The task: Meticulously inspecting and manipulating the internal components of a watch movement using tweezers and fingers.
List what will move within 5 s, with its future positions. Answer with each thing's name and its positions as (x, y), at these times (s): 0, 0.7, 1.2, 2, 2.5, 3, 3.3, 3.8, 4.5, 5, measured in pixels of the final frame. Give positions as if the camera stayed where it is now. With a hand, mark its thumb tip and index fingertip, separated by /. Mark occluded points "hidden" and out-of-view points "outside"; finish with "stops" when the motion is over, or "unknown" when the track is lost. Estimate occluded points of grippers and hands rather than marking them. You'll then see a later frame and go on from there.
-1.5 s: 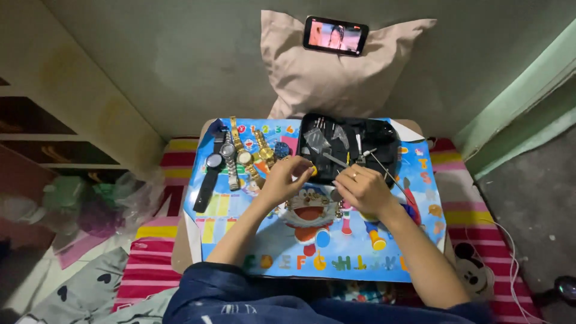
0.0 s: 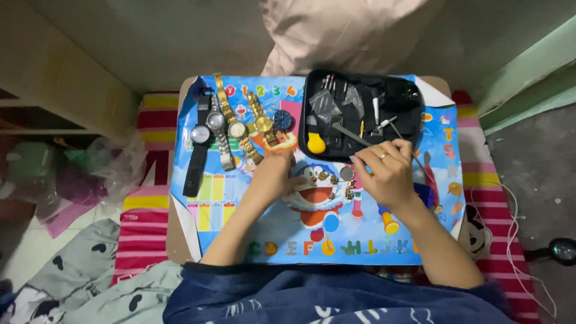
gold metal watch band piece: hidden hidden (309, 169) (296, 148) (298, 151) (299, 158) (302, 163) (309, 172) (312, 175) (314, 175)
left hand: (301, 183)/(290, 167) (297, 185)/(287, 182) (316, 156)/(308, 159) (307, 151)/(304, 142) (309, 156)/(309, 145) (312, 162)/(313, 153) (312, 169)/(313, 158) (312, 169)/(318, 161) (317, 172)/(317, 175) (317, 173)/(321, 173)
right hand: (353, 155)/(357, 160) (332, 185)/(336, 188) (315, 194)/(317, 193) (309, 208)/(306, 212) (307, 210)/(297, 206) (312, 198)/(306, 193) (320, 189)/(310, 188) (319, 186)/(311, 177) (321, 181)/(314, 174) (322, 180)/(315, 176)

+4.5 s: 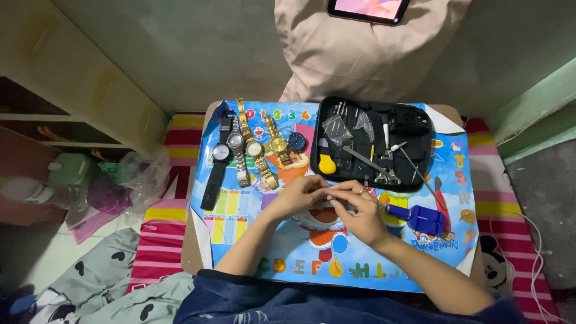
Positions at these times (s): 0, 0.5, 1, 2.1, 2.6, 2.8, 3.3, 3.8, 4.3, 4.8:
left hand: (329, 192)/(330, 194) (329, 193)/(333, 193) (330, 193)/(335, 189) (335, 199)/(338, 196) (334, 196)/(336, 194) (333, 196)/(335, 194) (334, 198)/(336, 198) (334, 198)/(335, 188) (335, 201)/(336, 185) (333, 206)/(335, 184)
right hand: (333, 201)/(326, 193) (335, 199)/(328, 195) (342, 190)/(339, 187) (339, 195)/(334, 193) (335, 197)/(330, 192) (334, 199)/(329, 193) (336, 199)/(332, 191) (333, 199)/(331, 192) (333, 202)/(330, 194) (334, 203)/(329, 197)

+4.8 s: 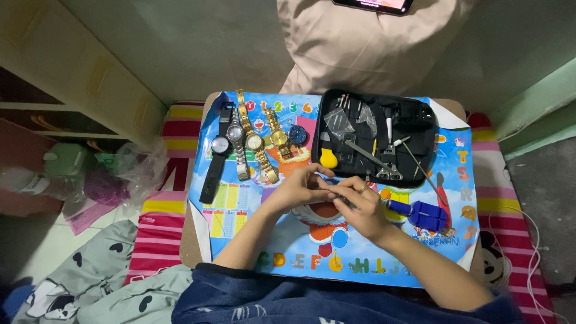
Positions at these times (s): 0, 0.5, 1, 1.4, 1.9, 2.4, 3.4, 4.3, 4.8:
gold metal watch band piece: (324, 186) (325, 186) (325, 186) (328, 188) (328, 190) (328, 191) (327, 182) (323, 171) (325, 172)
left hand: (333, 200)/(336, 178) (332, 197)/(335, 176) (334, 197)/(335, 177) (336, 198)/(336, 189) (333, 198)/(334, 198) (330, 192)/(335, 196) (332, 186)/(332, 183) (326, 172)/(326, 168) (327, 174)/(327, 169)
right hand: (334, 197)/(329, 191) (333, 197)/(327, 188) (333, 197)/(328, 190) (335, 196)/(331, 189) (335, 196)/(328, 191) (335, 195)/(329, 188) (355, 175)/(352, 172) (376, 179)/(364, 180) (359, 193)/(351, 195)

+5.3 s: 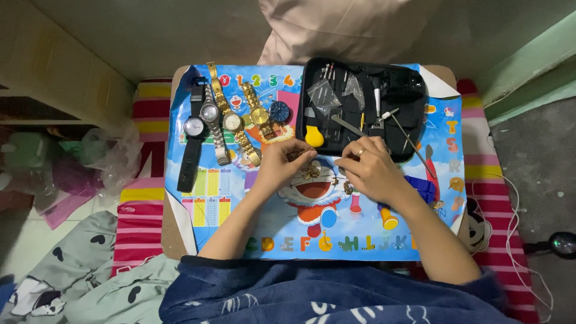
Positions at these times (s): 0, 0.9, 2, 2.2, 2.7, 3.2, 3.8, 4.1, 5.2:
gold metal watch band piece: (311, 151) (312, 152) (318, 159) (324, 164) stops
left hand: (315, 152)/(314, 148) (317, 154)/(316, 148) (318, 161)/(321, 155) (322, 165)/(324, 159) (323, 166)/(326, 159) (322, 162)/(325, 157) (318, 161)/(320, 157) (318, 163)/(322, 159) (325, 169)/(328, 163)
right hand: (346, 164)/(341, 168) (333, 167)/(333, 160) (337, 163)/(326, 162) (333, 168)/(326, 168) (329, 165)/(325, 169) (331, 165)/(328, 167) (329, 167)/(326, 169) (331, 166)/(327, 167) (327, 164)/(324, 163)

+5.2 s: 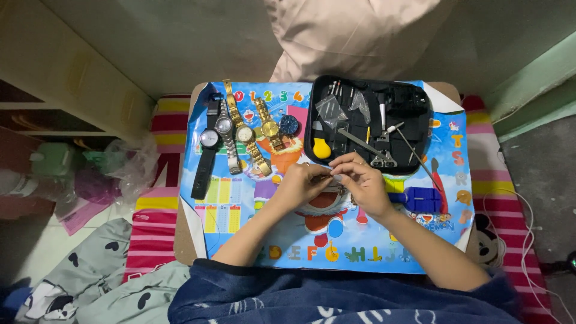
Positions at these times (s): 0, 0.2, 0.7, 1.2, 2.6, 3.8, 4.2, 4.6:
left hand: (332, 181)/(335, 175) (331, 180)/(335, 175) (331, 183)/(334, 177) (334, 188)/(335, 182) (330, 188)/(332, 162) (333, 190)/(339, 159) stops
right hand: (334, 175)/(331, 174) (334, 175)/(331, 175) (336, 176)/(329, 175) (330, 189)/(328, 176) (337, 177)/(330, 177) stops

